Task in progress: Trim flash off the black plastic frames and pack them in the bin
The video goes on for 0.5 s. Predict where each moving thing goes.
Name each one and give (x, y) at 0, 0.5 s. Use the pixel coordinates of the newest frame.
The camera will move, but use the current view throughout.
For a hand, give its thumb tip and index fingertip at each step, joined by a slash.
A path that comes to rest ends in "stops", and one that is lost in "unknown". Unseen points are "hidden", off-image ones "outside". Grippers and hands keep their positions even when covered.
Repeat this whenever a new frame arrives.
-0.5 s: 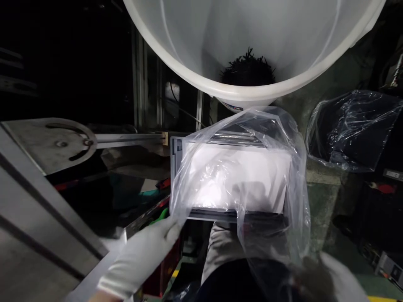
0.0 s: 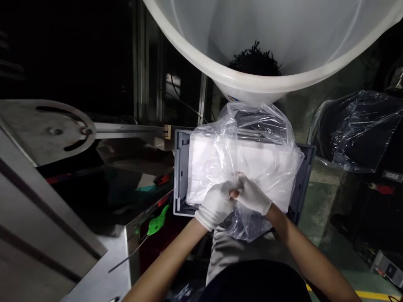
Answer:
left hand: (234, 193)/(239, 192) (238, 175)/(243, 172)
right hand: (226, 193)/(230, 181) (247, 185)/(241, 174)

